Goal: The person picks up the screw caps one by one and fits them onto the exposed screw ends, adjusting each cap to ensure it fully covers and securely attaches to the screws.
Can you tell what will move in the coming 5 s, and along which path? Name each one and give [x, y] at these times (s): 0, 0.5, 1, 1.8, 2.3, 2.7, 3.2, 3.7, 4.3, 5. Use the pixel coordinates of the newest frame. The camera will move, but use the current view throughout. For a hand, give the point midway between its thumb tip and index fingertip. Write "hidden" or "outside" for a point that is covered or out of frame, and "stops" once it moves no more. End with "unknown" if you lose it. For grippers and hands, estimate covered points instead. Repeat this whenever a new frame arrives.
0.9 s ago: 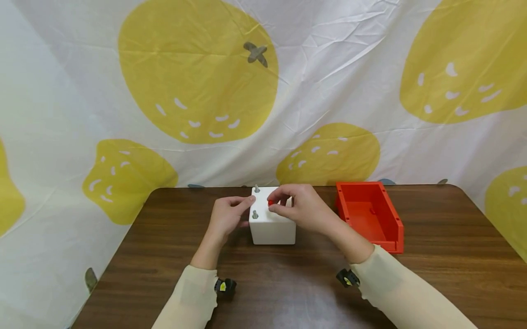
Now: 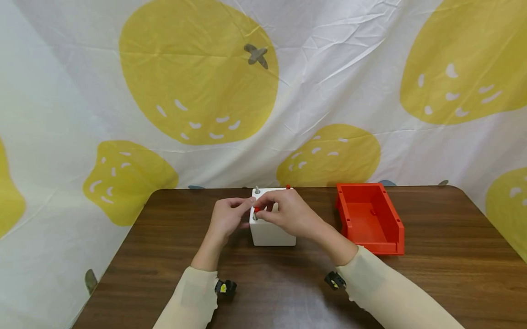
right hand: [258, 210] [257, 211] [258, 213] [258, 214] [258, 215] [259, 215] [264, 213] [270, 210] [284, 207] [306, 202]

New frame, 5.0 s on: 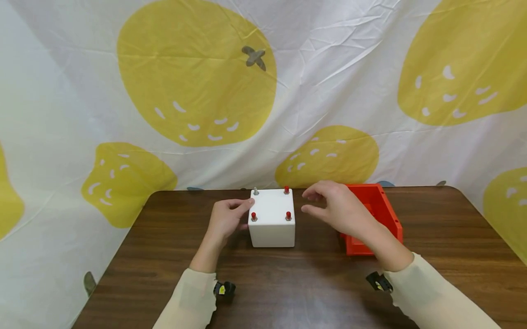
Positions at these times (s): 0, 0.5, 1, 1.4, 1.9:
right hand: [304, 203] [320, 200] [335, 199] [344, 200] [351, 203]

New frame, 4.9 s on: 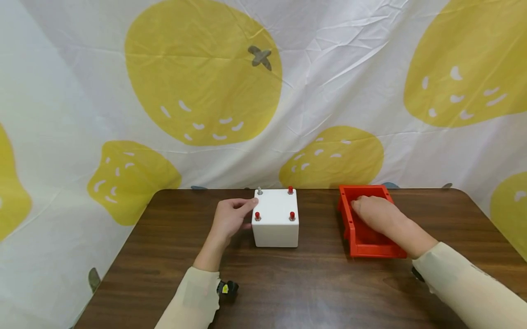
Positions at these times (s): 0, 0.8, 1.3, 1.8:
right hand: [356, 211] [352, 209] [352, 205] [353, 198]

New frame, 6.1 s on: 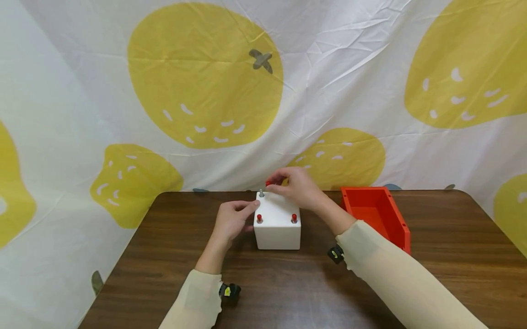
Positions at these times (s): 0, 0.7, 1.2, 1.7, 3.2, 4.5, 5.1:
small red screw cap: [268, 183] [262, 187] [261, 188] [261, 188] stops

